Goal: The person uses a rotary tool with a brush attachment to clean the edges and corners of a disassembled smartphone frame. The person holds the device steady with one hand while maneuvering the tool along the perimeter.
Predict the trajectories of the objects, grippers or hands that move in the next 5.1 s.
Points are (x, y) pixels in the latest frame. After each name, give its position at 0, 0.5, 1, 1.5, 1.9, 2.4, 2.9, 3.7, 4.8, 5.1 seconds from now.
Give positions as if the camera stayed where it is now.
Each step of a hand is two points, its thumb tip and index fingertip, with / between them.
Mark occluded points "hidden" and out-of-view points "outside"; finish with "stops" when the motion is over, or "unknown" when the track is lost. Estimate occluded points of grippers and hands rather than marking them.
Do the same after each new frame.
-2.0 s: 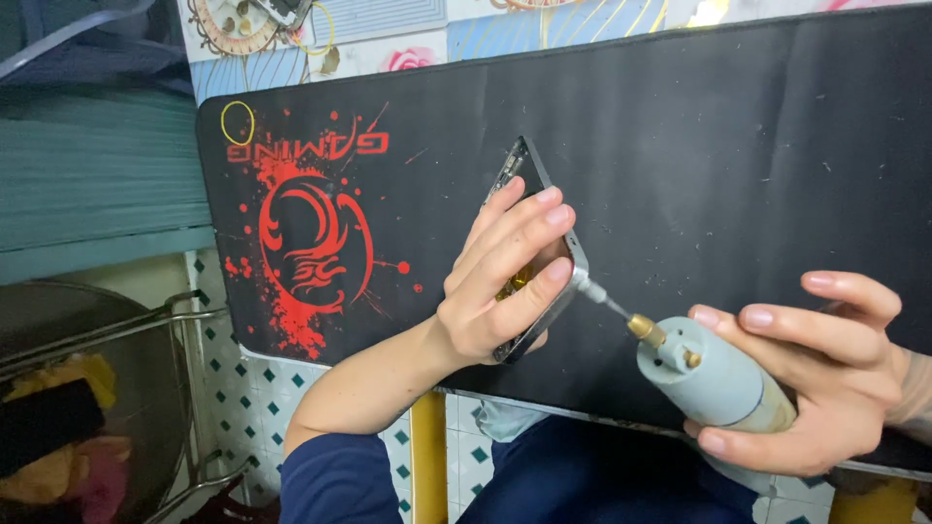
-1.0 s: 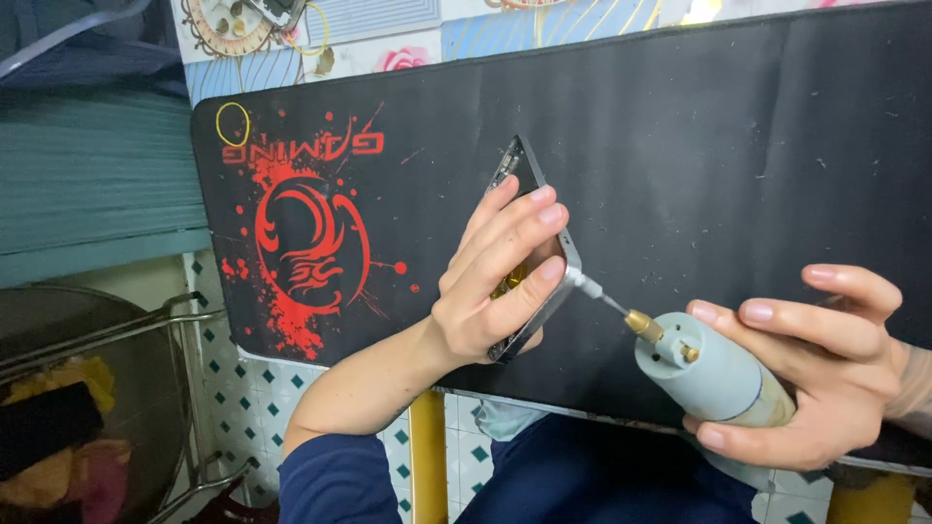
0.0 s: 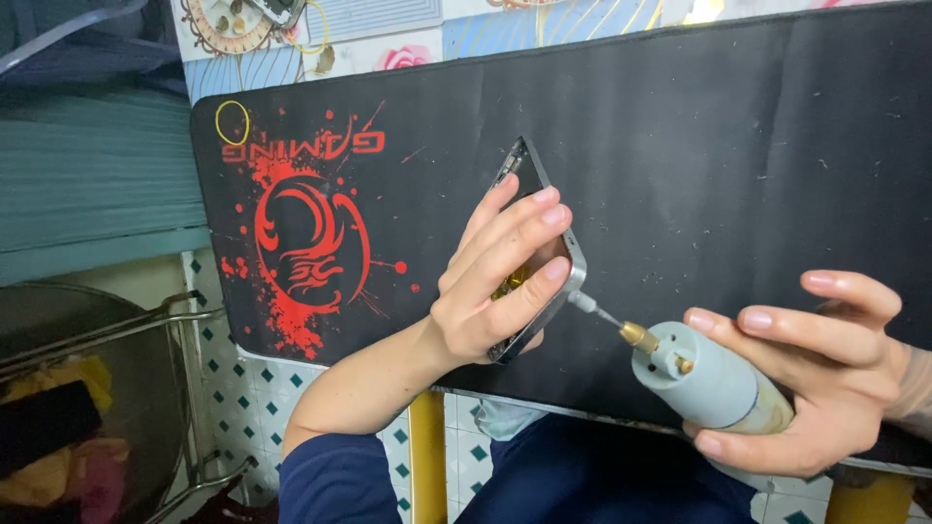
grey rotary tool: (712, 386) (708, 388) (715, 384) (713, 384) (703, 391) (713, 382) (711, 360) (685, 398) (680, 396) (697, 369)
left hand: (552, 251)/(562, 267) (552, 261)/(562, 267) (558, 265)/(562, 266) (558, 263)/(562, 265) (563, 265)/(568, 266) (562, 264)/(567, 264) (555, 266)/(560, 272) (560, 264)/(565, 265) (548, 284)/(566, 258) (543, 258)/(561, 255)
right hand: (700, 432)/(689, 422) (698, 437)/(683, 411) (699, 433)/(692, 421) (708, 432)/(693, 430) (694, 442)/(680, 396) (702, 431)/(695, 422) (693, 409)/(690, 410) (682, 444)/(660, 446) (684, 434)/(657, 444) (682, 423)/(670, 429)

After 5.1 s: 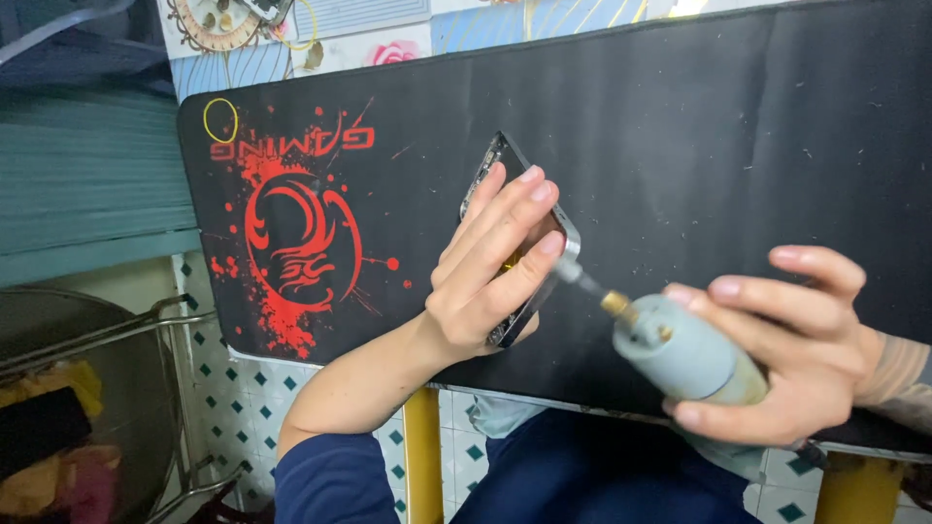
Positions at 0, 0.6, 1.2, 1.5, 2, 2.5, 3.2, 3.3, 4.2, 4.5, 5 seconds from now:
disassembled smartphone frame: (517, 239) (515, 236) (514, 235) (523, 211) (543, 213) (578, 232) (569, 203) (569, 206) (568, 210) (568, 212) (567, 219)
grey rotary tool: (690, 354) (696, 348) (750, 300) (753, 276) (729, 307) (686, 354) (641, 356) (630, 363) (620, 367) (628, 346) (623, 367)
left hand: (536, 245)/(554, 240) (537, 240)/(556, 237) (589, 262)/(547, 172) (612, 255)/(537, 172) (512, 214)/(546, 182) (574, 233)/(574, 206) (552, 198)/(564, 185) (558, 198)/(563, 187) (552, 202)/(565, 193) (546, 209)/(565, 195) (548, 216)/(564, 205)
right hand: (676, 408)/(664, 413) (677, 403)/(683, 399) (700, 376)/(729, 305) (687, 321)/(726, 274) (708, 372)/(690, 305) (671, 404)/(681, 303) (666, 357)/(644, 338) (665, 370)/(627, 342) (656, 375)/(618, 342) (667, 351)/(626, 328) (674, 375)/(634, 349)

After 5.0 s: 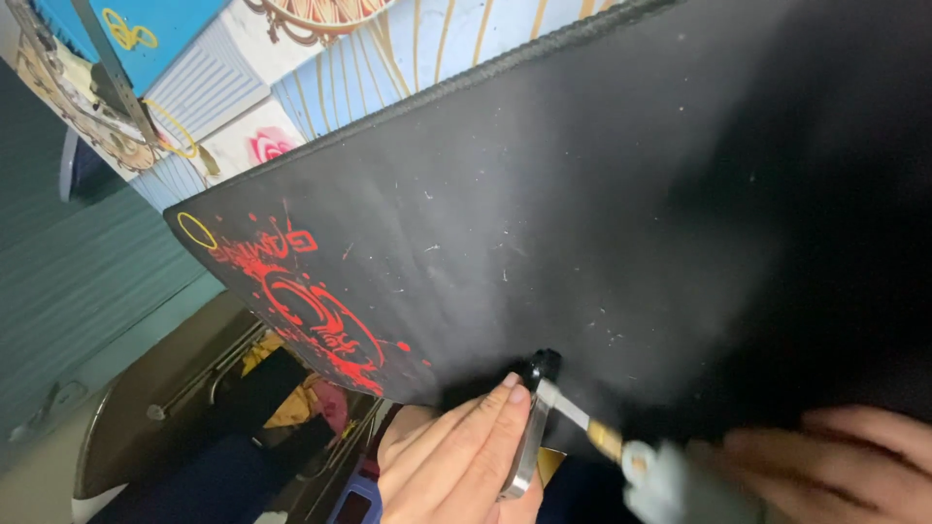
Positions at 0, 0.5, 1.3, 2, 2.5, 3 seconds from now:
disassembled smartphone frame: (530, 426) (530, 425) (456, 415) outside outside outside
grey rotary tool: (695, 492) (703, 484) (821, 513) outside hidden outside
left hand: (498, 429)/(526, 393) (500, 428)/(531, 392) (441, 404)/(442, 382) outside outside unknown
right hand: (779, 509)/(712, 465) (776, 502)/(732, 458) outside/(780, 520) outside unknown

